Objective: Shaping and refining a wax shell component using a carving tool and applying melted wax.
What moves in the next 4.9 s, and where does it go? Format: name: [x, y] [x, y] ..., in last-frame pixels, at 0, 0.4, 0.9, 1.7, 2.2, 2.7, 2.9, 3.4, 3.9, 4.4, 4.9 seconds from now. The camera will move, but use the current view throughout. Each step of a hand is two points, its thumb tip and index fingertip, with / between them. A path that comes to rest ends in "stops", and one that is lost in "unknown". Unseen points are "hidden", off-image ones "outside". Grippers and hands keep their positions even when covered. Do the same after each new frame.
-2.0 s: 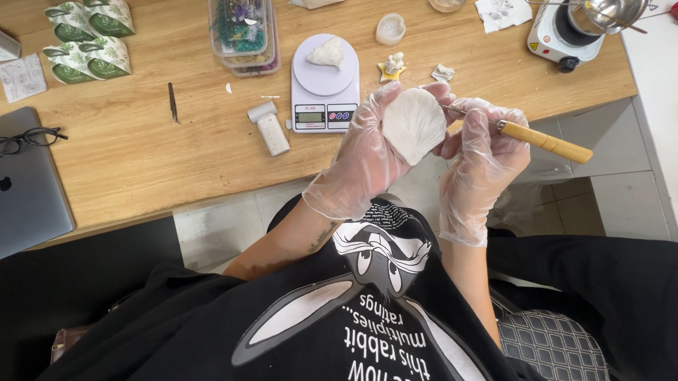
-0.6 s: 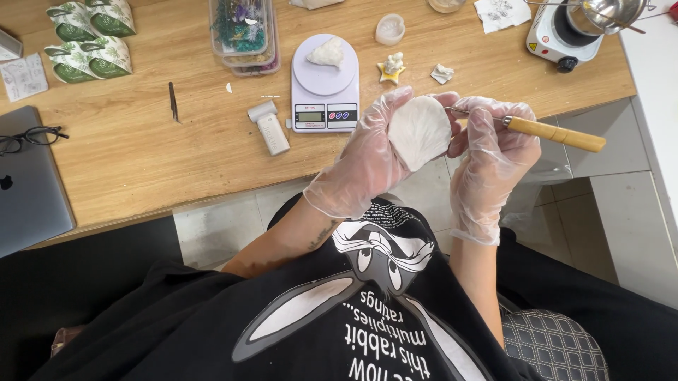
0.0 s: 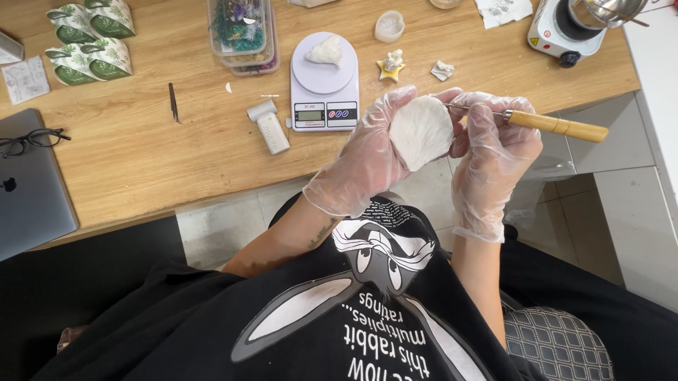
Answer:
white wax shell: [422, 131] [423, 136] [422, 138] [424, 138] [424, 138] [415, 127] [400, 107] [387, 96] stops
wooden-handled carving tool: [529, 120] [526, 114] [521, 107] [514, 90] [513, 94] [538, 89] [541, 123] [468, 169] [466, 164] [468, 158] [470, 157]
left hand: [408, 86]/[459, 93] [412, 91]/[457, 105] [411, 94]/[452, 109] [416, 93]/[452, 111] [413, 92]/[451, 109] [395, 91]/[450, 97] [372, 76]/[420, 68] [349, 68]/[395, 54] stops
right hand: [477, 104]/[484, 109] [475, 104]/[476, 105] [473, 98]/[474, 99] [465, 94]/[454, 97] [463, 97]/[458, 97] [497, 82]/[489, 86] [493, 105]/[491, 108] [423, 140]/[435, 148] [423, 136]/[436, 144] [427, 132]/[439, 138] [430, 133]/[442, 138]

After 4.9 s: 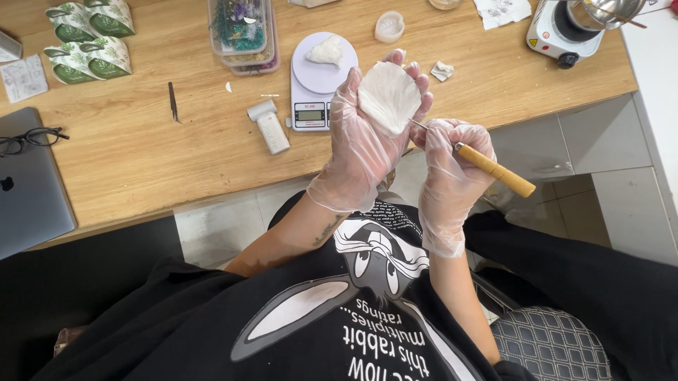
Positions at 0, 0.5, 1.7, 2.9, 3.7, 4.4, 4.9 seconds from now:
white wax shell: [389, 96] [390, 99] [391, 100] [397, 106] stops
wooden-handled carving tool: [474, 157] [476, 155] [483, 152] [489, 144] [488, 139] [482, 138] [483, 139]
left hand: [351, 66]/[397, 54] [353, 69]/[399, 57] [354, 68]/[401, 56] [364, 71]/[414, 62] stops
right hand: [433, 132]/[445, 137] [436, 126]/[447, 133] [446, 125]/[456, 132] [449, 118]/[457, 127] [448, 113]/[458, 121] [445, 114]/[451, 122] [446, 112]/[453, 124]

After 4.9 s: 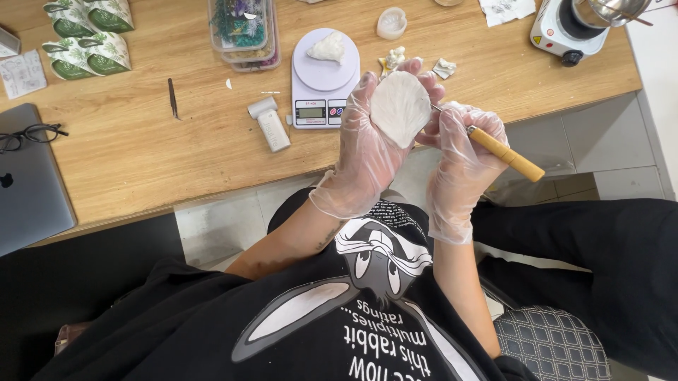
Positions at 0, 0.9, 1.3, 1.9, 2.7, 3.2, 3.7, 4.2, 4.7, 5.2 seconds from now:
white wax shell: [400, 107] [410, 113] [436, 101] [463, 62] [547, 28] [568, 15] outside [575, 19] [571, 24] [572, 28]
wooden-handled carving tool: [487, 142] [518, 180] [562, 107] [486, 89] [519, 69] [542, 55] stops
small gold spoon: [626, 14] [626, 14] [626, 14] [626, 14] [608, 31] [627, 33] outside outside [621, 32] outside
left hand: [367, 72]/[415, 63] [384, 73]/[427, 70] [417, 55]/[457, 60] [479, 59]/[479, 41] outside/[556, 11] outside/[577, 1] outside outside/[582, 14] outside/[573, 25] outside/[579, 23]
right hand: [449, 111]/[456, 123] [449, 119]/[439, 109] [452, 95]/[447, 100] [446, 118]/[447, 131] [574, 57]/[552, 73] [590, 71]/[573, 83] [664, 42]/[647, 55] [663, 41]/[642, 58] [593, 69]/[583, 77] [656, 46]/[640, 61]

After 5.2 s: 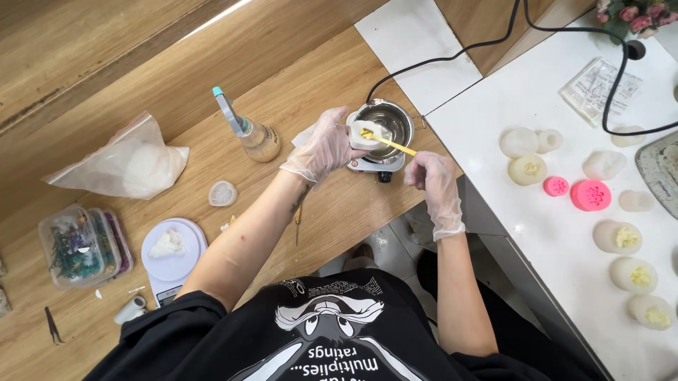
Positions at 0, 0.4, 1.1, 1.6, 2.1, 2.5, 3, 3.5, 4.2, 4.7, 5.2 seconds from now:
white wax shell: [364, 134] [366, 133] [360, 116] [365, 116] [362, 116] [360, 120] [360, 115] [364, 113] [361, 126] stops
small gold spoon: [389, 143] [408, 124] [402, 136] [396, 129] [401, 131] [404, 137] [403, 138] [400, 131] [393, 140] [400, 129] [404, 135]
left hand: [345, 106]/[372, 125] [348, 105]/[373, 127] [338, 96]/[365, 101] [338, 99]/[366, 103] [341, 96]/[367, 102] [340, 100]/[366, 105] [342, 97]/[368, 103] [340, 95]/[368, 98] [340, 104]/[369, 113] stops
right hand: [425, 154]/[415, 172] [428, 143]/[418, 160] [429, 151]/[421, 162] [421, 153]/[413, 171] [424, 153]/[416, 170] [421, 146]/[411, 158] [430, 153]/[422, 164] [424, 154]/[417, 171] [420, 148]/[413, 158] [424, 147]/[418, 164] [422, 143]/[415, 155]

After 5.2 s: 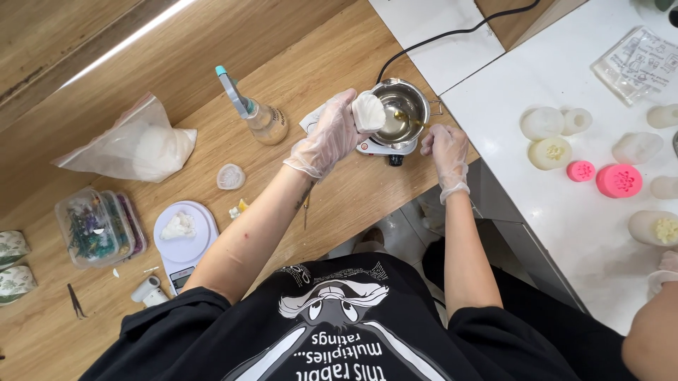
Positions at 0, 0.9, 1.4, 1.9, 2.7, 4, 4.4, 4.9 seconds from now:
white wax shell: [369, 112] [374, 123] [366, 117] [370, 111] [377, 109] [379, 127] [369, 131] [374, 132]
small gold spoon: [414, 122] [402, 118] [405, 130] [402, 121] [405, 131] [415, 123] [408, 133] [398, 137]
left hand: [350, 90]/[377, 98] [350, 94]/[378, 111] [344, 95]/[369, 102] [341, 92]/[373, 100] [347, 90]/[381, 100] [357, 98]/[388, 120] [347, 103]/[374, 124] [351, 102]/[379, 127]
right hand: [436, 128]/[428, 141] [428, 134]/[423, 153] [431, 133]/[424, 147] [441, 135]/[430, 153] [443, 143]/[439, 166] [439, 140]/[434, 159] [430, 141]/[426, 152] [437, 146]/[431, 164]

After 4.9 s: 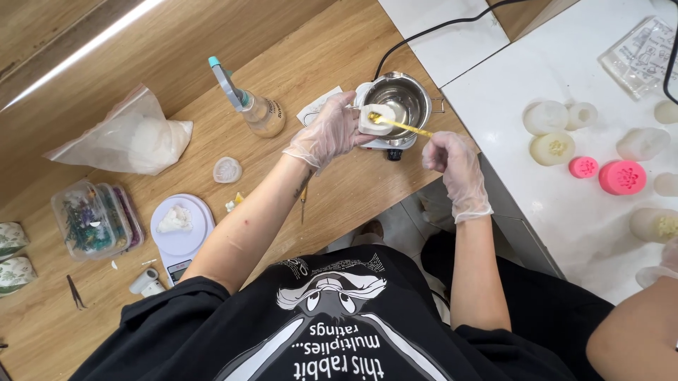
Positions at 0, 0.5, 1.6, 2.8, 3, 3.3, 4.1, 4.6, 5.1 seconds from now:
white wax shell: [376, 120] [381, 122] [373, 118] [378, 118] [378, 115] [379, 104] [373, 108] [379, 105] [381, 103]
small gold spoon: [400, 125] [407, 116] [412, 120] [404, 113] [426, 109] [429, 115] [414, 115] [411, 116] [402, 120]
left hand: [352, 89]/[382, 115] [356, 87]/[387, 117] [351, 87]/[379, 111] [354, 84]/[385, 109] [355, 86]/[383, 106] [357, 84]/[379, 88] [345, 87]/[373, 93] [350, 84]/[380, 89] [347, 83]/[380, 89]
right hand: [441, 135]/[434, 154] [438, 131]/[432, 151] [435, 127]/[428, 140] [433, 129]/[427, 147] [442, 127]/[434, 144] [444, 131]/[434, 145] [446, 137]/[436, 157] [433, 140]/[429, 160] [435, 140]/[430, 161]

